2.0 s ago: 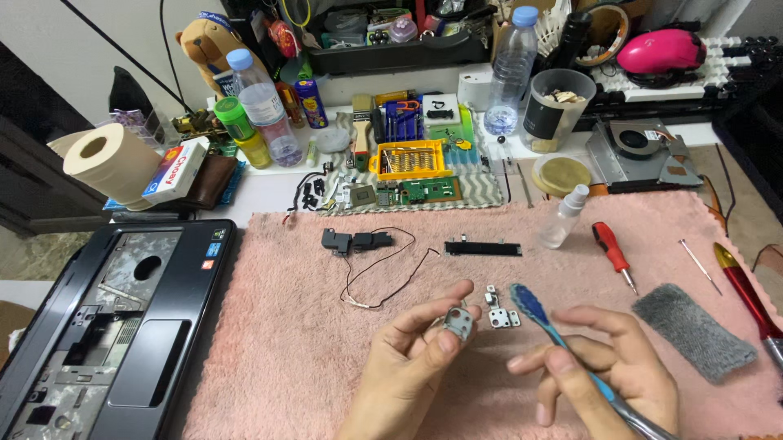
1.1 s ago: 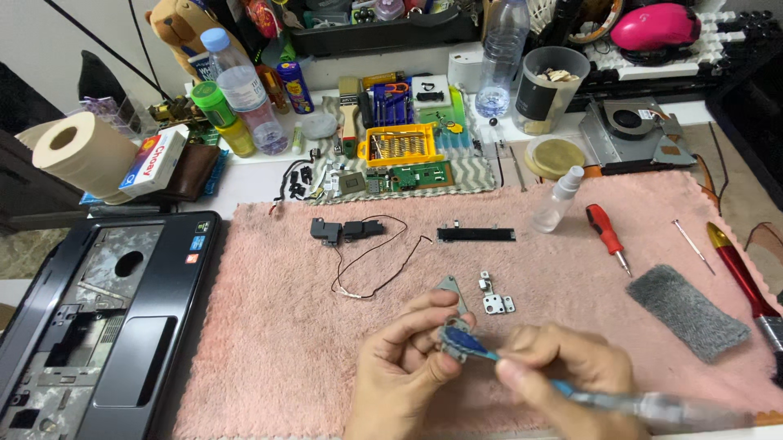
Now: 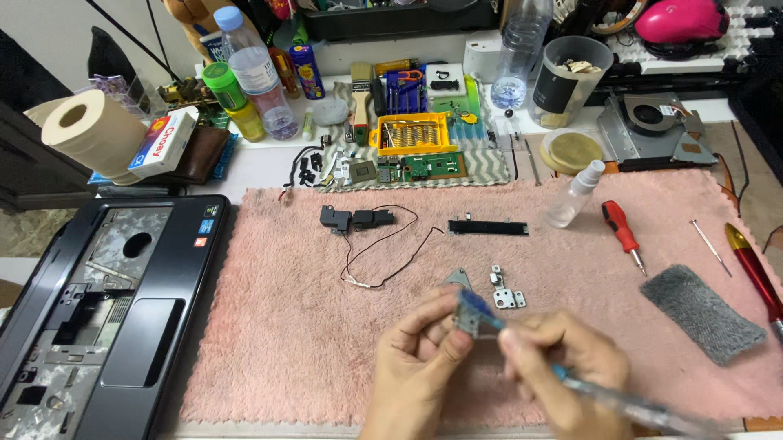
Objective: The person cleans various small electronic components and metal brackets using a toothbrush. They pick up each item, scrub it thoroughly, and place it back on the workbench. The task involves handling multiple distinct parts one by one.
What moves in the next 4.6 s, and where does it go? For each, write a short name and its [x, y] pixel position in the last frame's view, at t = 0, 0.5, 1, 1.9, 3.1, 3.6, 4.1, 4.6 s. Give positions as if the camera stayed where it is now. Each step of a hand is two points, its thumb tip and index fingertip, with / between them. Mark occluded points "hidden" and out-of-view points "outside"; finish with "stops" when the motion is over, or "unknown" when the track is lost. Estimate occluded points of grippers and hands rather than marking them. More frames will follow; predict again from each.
blue and silver toothbrush: [570, 380] [587, 377] [592, 378] [568, 384] [680, 364] [706, 346] stops
small gray metal hinge bracket: [469, 318] [463, 327] [472, 334] [461, 323] [487, 307] [547, 294] stops
left hand: [466, 339]/[462, 301] [465, 345]/[467, 310] [466, 358]/[469, 317] [469, 345]/[467, 315] [504, 320]/[494, 284] [563, 278]/[552, 250] [494, 245]/[493, 222] [494, 248]/[499, 234]
right hand: [509, 342]/[512, 355] [516, 353]/[535, 374] [522, 357]/[547, 378] [502, 349]/[532, 379] [618, 328]/[624, 344] [643, 302]/[645, 316] [640, 306]/[644, 319] [637, 305]/[641, 317]

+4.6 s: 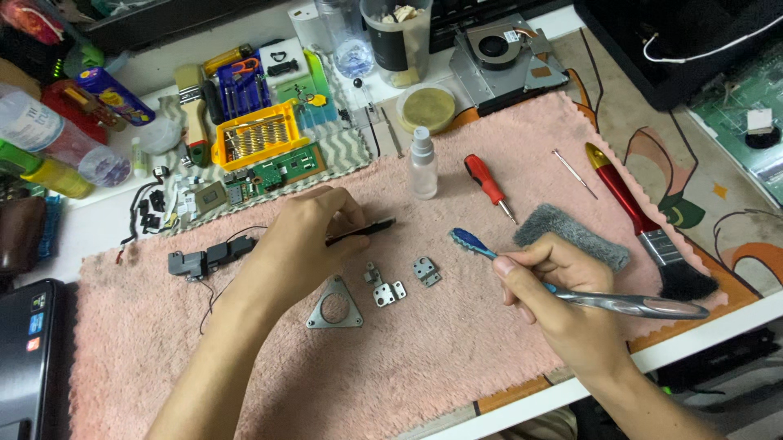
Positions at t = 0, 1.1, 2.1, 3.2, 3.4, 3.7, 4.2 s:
blue and silver toothbrush: [568, 295] [511, 330] [454, 393] [446, 406] [442, 404] [440, 405] outside
long black button bar with metal backing: [355, 232] [394, 394] outside outside outside [279, 432] [244, 384]
left hand: [359, 245]/[359, 229] outside/[361, 310] outside/[253, 336] outside/[251, 339] outside/[243, 344] outside/[262, 337] outside/[198, 319]
right hand: [502, 266]/[508, 276] [431, 295]/[425, 327] [390, 367]/[383, 328] [386, 374]/[404, 393] [379, 365]/[390, 385] [377, 363]/[397, 384] [399, 431]/outside

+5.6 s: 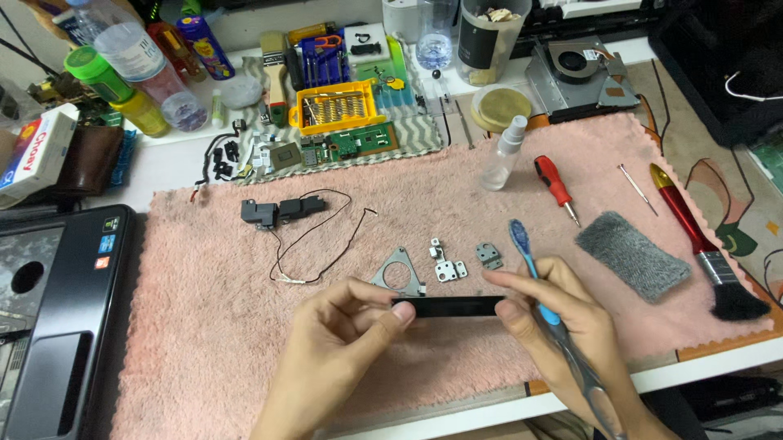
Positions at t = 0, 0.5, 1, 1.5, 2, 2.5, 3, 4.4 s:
blue and silver toothbrush: [558, 330] [554, 320] [529, 324] [539, 349] [529, 377] [528, 385] [490, 422] [490, 409]
long black button bar with metal backing: [450, 307] [440, 324] [405, 338] [372, 329] [371, 344] [383, 365] [379, 359] [343, 303]
left hand: [406, 313]/[396, 305] [373, 332]/[436, 295] [330, 365]/[425, 282] [308, 380]/[377, 249] [324, 418]/[360, 257] outside/[407, 285] outside/[393, 278] [382, 372]/[303, 244]
right hand: [502, 309]/[486, 273] [488, 289]/[474, 297] [460, 292]/[443, 291] [482, 312]/[479, 295] [462, 340]/[470, 359] [460, 359]/[476, 372] [429, 414]/[447, 419] [446, 378]/[446, 411]

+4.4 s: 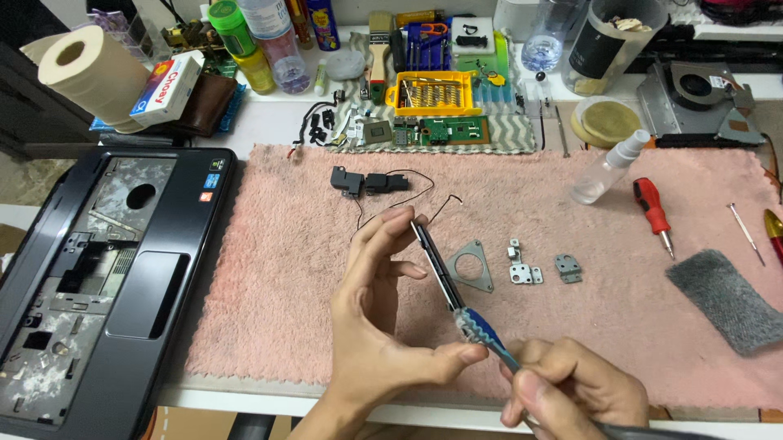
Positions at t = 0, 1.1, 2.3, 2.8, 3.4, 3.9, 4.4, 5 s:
blue and silver toothbrush: [569, 416] [567, 405] [554, 376] [548, 380] [560, 392] [563, 384] [562, 365] [574, 369]
long black button bar with metal backing: [443, 279] [464, 318] [461, 301] [442, 287] [444, 278] [463, 294] [446, 318] [437, 325]
left hand: [476, 351]/[409, 215] [456, 396]/[463, 252] [463, 364]/[440, 242] [449, 336]/[420, 229] [448, 322]/[434, 236] [471, 344]/[444, 246] [422, 378]/[459, 253] [405, 369]/[468, 262]
right hand: [525, 375]/[517, 407] [498, 373]/[509, 383] [499, 318]/[499, 351] [496, 327]/[496, 352] [498, 355]/[501, 382] [501, 340]/[500, 364] [502, 317]/[502, 345] [505, 322]/[500, 348]

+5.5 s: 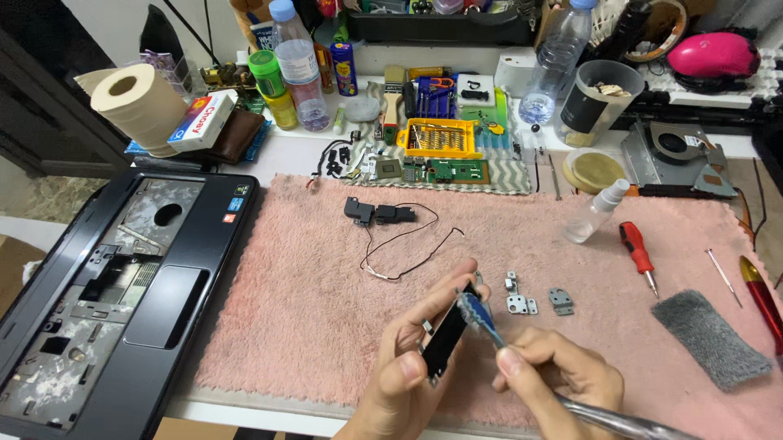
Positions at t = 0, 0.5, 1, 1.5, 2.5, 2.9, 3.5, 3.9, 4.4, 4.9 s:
blue and silver toothbrush: [559, 398] [529, 410] [518, 412] [529, 414] [627, 364] [587, 362] [517, 387] [495, 407] [511, 418] [595, 354]
long black button bar with metal backing: [448, 334] [449, 318] [451, 308] [447, 303] [441, 305] [465, 321] [440, 331] [445, 345] [439, 341] [436, 331]
left hand: [420, 364]/[474, 285] [429, 355]/[461, 273] [438, 347]/[452, 274] [445, 343]/[442, 263] [381, 304]/[473, 276] [407, 309]/[487, 288] [413, 293]/[437, 265] [386, 303]/[470, 279] [382, 290]/[476, 277] [388, 272]/[478, 278]
right hand: [501, 354]/[502, 382] [489, 371]/[493, 401] [487, 388]/[487, 416] [497, 385]/[500, 419] [594, 318]/[585, 321] [540, 309]/[515, 295] [454, 383]/[453, 371] [444, 394]/[428, 360] [467, 392]/[475, 403] [543, 332]/[519, 303]

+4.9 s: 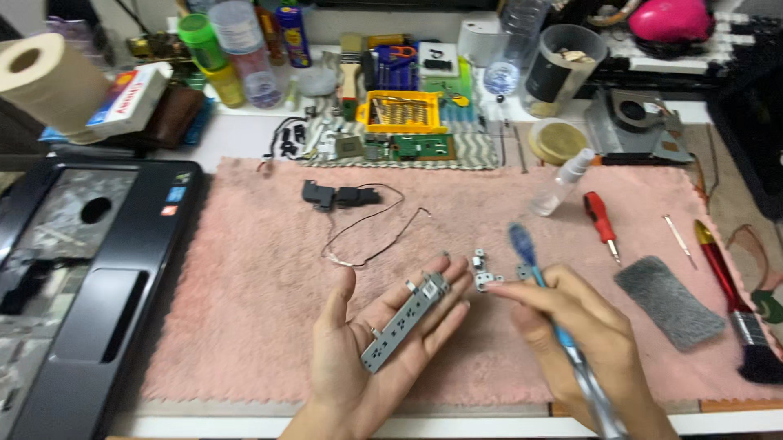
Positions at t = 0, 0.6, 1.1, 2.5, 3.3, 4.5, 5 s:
blue and silver toothbrush: [566, 342] [557, 254] [617, 281] [613, 291] stops
long black button bar with metal backing: [405, 323] [488, 238] [485, 233] stops
small clear spray bottle: [562, 183] [562, 183] [562, 183] [531, 245] hidden [554, 183] [557, 185]
left hand: [351, 264]/[446, 263] [408, 247]/[457, 255] [418, 249]/[425, 236] [369, 171]/[377, 162] [357, 164]/[365, 158] [423, 283]/[427, 264] [421, 280]/[418, 279]
right hand: [513, 316]/[489, 287] [509, 257]/[509, 223] [565, 271]/[562, 246] [499, 227]/[489, 213] [558, 287]/[538, 263] [561, 173]/[572, 145] [641, 294]/[597, 288]

